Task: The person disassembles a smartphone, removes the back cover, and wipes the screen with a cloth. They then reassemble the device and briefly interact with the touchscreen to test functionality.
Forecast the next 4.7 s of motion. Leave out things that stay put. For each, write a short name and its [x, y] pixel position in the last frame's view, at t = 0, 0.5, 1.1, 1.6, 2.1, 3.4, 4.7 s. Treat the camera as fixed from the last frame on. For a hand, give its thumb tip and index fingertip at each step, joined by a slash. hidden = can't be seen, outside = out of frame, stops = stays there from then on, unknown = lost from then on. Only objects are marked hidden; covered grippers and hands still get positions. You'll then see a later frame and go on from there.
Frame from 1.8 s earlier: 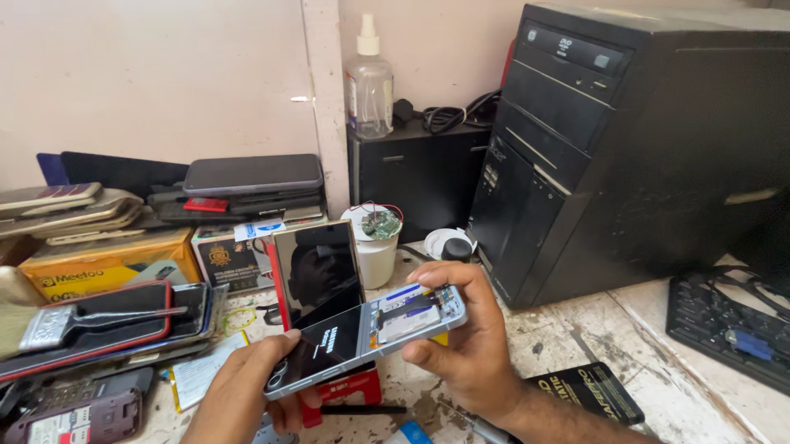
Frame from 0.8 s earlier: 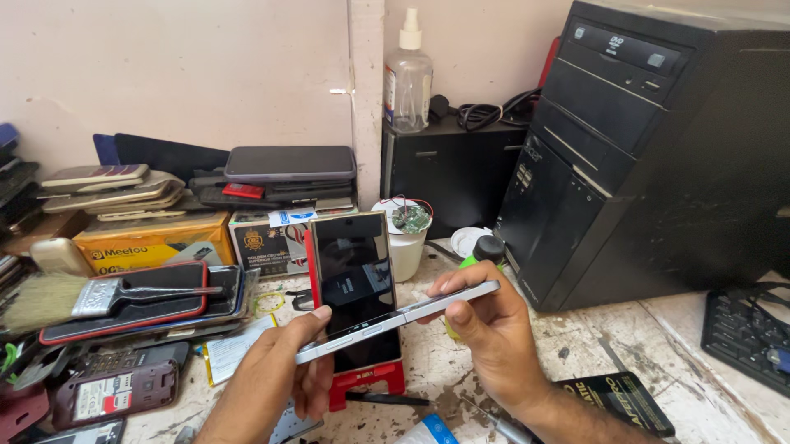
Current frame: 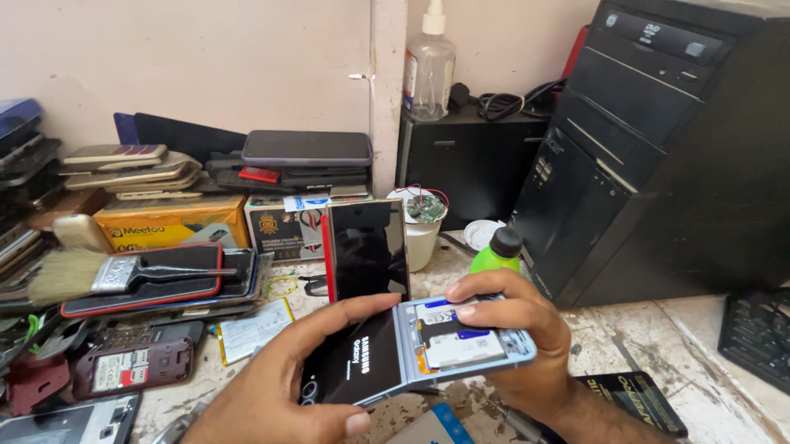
light blue Samsung flip phone: [407, 347] [411, 348] [410, 337] [405, 333] [405, 330] [420, 371] [412, 371]
left hand: [358, 424]/[384, 306] [389, 430]/[379, 287] [384, 415]/[378, 284] [363, 348]/[396, 345] [367, 337]/[397, 344] [404, 418]/[393, 314] [392, 411]/[382, 312]
right hand: [445, 355]/[464, 315] [443, 352]/[441, 312] [436, 341]/[431, 299] [439, 327]/[446, 314] [439, 325]/[439, 313] [429, 373]/[467, 273] [428, 401]/[473, 259]

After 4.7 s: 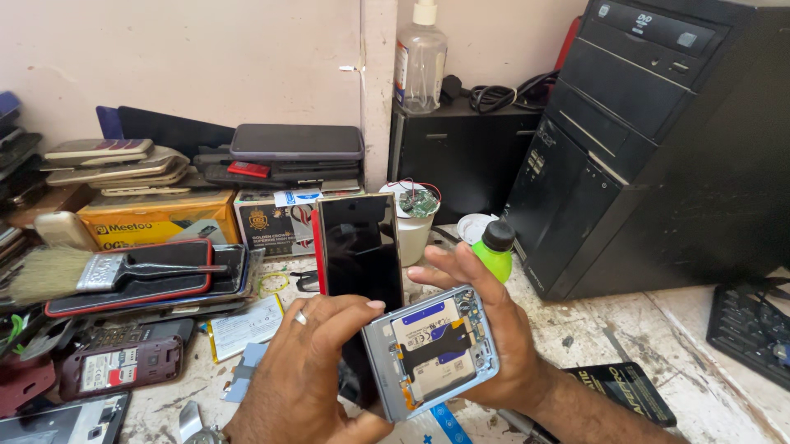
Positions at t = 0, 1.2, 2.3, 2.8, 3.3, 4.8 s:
light blue Samsung flip phone: [401, 364] [365, 356] [368, 345] [378, 347] [387, 339] [359, 313]
left hand: [382, 404]/[370, 305] [364, 384]/[331, 292] [374, 387]/[337, 286] [371, 340]/[410, 343] [348, 313]/[422, 348] [301, 298]/[328, 301]
right hand: [418, 394]/[462, 250] [420, 420]/[437, 327] [421, 401]/[439, 298] [454, 321]/[422, 310] [457, 285]/[435, 307] [455, 272]/[407, 293]

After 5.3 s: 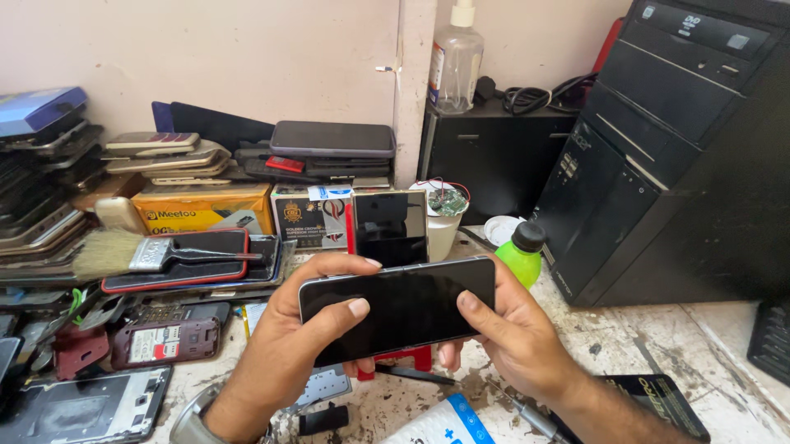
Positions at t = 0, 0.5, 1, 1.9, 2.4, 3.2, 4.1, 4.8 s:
light blue Samsung flip phone: [397, 310] [398, 310] [395, 315] [395, 310] [411, 313] [426, 366] [434, 365] [434, 371]
left hand: [360, 309]/[373, 272] [360, 308]/[371, 275] [355, 297]/[370, 273] [353, 298]/[369, 269] [364, 300]/[383, 275] [439, 361]/[441, 336] [440, 376]/[427, 350] [443, 378]/[415, 363]
right hand: [465, 295]/[442, 268] [466, 294]/[442, 266] [460, 300]/[439, 279] [461, 299]/[439, 281] [480, 291]/[460, 248] [447, 330]/[440, 293] [449, 317]/[445, 300] [447, 318]/[450, 308]

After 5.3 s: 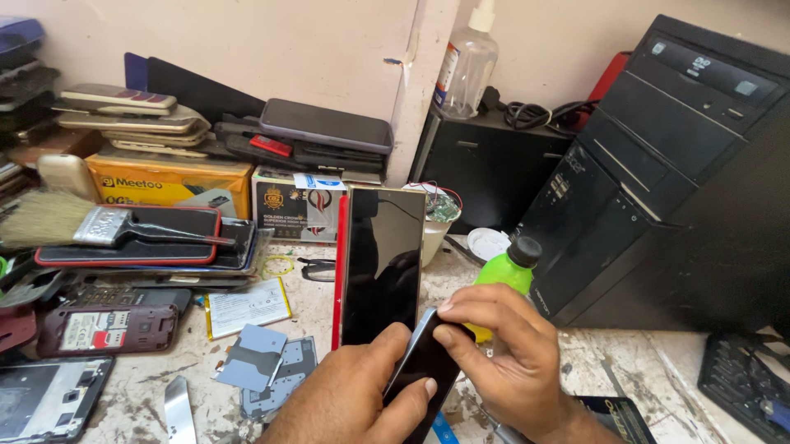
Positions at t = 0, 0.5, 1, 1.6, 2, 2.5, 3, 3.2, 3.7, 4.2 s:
light blue Samsung flip phone: [422, 382] [423, 384] [419, 387] [411, 390] [413, 390] [412, 388] [412, 384] [400, 389] [399, 398] [413, 414]
black anti-static plastic sheet with gold lettering: [614, 419] [614, 419] [614, 419] [614, 419] [614, 419] [614, 419] [614, 419] [614, 419] [614, 419] outside
left hand: [429, 386]/[405, 365] [427, 393]/[400, 368] [421, 396]/[398, 371] [419, 387]/[401, 356] [419, 387]/[402, 367] [423, 391]/[398, 374] [414, 395]/[389, 377] [425, 367]/[401, 349] [423, 366]/[422, 350] [437, 383]/[442, 369]
right hand: [438, 336]/[446, 311] [437, 336]/[446, 319] [439, 337]/[446, 323] [429, 343]/[437, 319] [436, 333]/[436, 317] [432, 339]/[439, 319] [431, 348]/[435, 337] [453, 332]/[459, 322] outside/[565, 387] outside/[574, 398]

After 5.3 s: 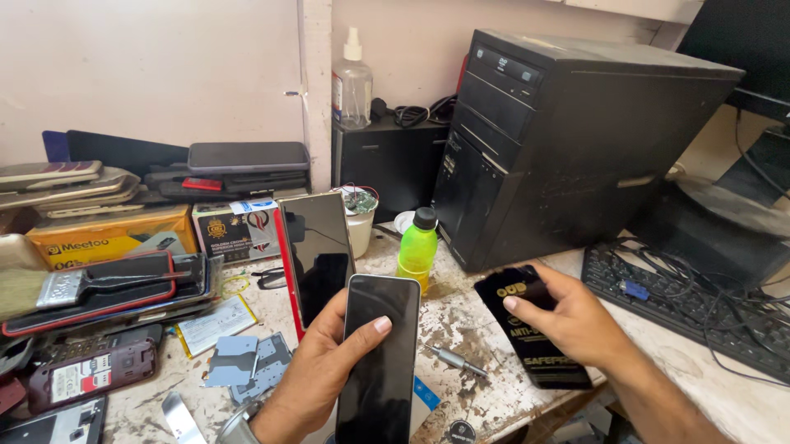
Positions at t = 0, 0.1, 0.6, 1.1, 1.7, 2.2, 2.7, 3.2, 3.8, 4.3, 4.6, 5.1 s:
light blue Samsung flip phone: [377, 364] [377, 366] [371, 365] [376, 368] [377, 372] [376, 379] [378, 370] [386, 379] stops
black anti-static plastic sheet with gold lettering: [533, 327] [531, 342] [473, 383] [427, 392] [423, 382] [411, 392] [429, 378] [456, 305] [454, 309] [426, 316] stops
left hand: [382, 323]/[390, 300] [384, 324]/[392, 303] [377, 320]/[384, 294] [371, 313]/[391, 299] [374, 313]/[396, 323] [346, 302]/[381, 312] [374, 315]/[416, 315] [328, 300]/[416, 307] [331, 309]/[416, 312] [337, 320]/[416, 319] [332, 317]/[415, 317] [327, 318]/[415, 315]
right hand: [509, 302]/[499, 280] [511, 299]/[496, 289] [464, 347]/[456, 328] [441, 365]/[424, 351] [444, 369]/[428, 359] [440, 376]/[425, 365] [444, 356]/[430, 354] [432, 323]/[419, 310] [432, 321]/[428, 304] [421, 336]/[415, 310] [424, 332]/[416, 308] [426, 325]/[417, 306]

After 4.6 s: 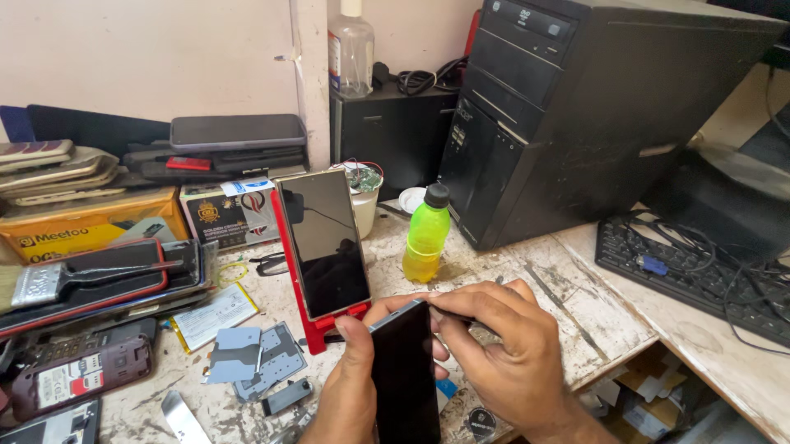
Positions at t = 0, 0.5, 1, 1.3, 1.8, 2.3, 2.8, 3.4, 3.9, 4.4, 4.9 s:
light blue Samsung flip phone: [405, 380] [403, 379] [402, 379] [403, 378] [409, 378] [407, 377] [376, 368] [370, 360] stops
black anti-static plastic sheet with gold lettering: [463, 321] [467, 321] [466, 322] [465, 321] [452, 331] [446, 330] [489, 327] [462, 347] [456, 342] [455, 344] [458, 333]
left hand: [338, 309]/[427, 303] [333, 312]/[428, 303] [335, 314]/[427, 303] [338, 319]/[427, 307] [355, 336]/[426, 304] [356, 334]/[421, 304] [271, 290]/[379, 268] [245, 316]/[356, 262] [254, 355]/[354, 274] [252, 358]/[350, 274] [251, 344]/[359, 276]
right hand: [440, 322]/[431, 297] [442, 315]/[433, 295] [443, 318]/[436, 298] [441, 318]/[438, 297] [433, 328]/[433, 304] [426, 329]/[425, 304] [457, 324]/[452, 315] [434, 348]/[431, 341] [430, 337]/[435, 326] [426, 340]/[425, 327] [426, 342]/[425, 346]

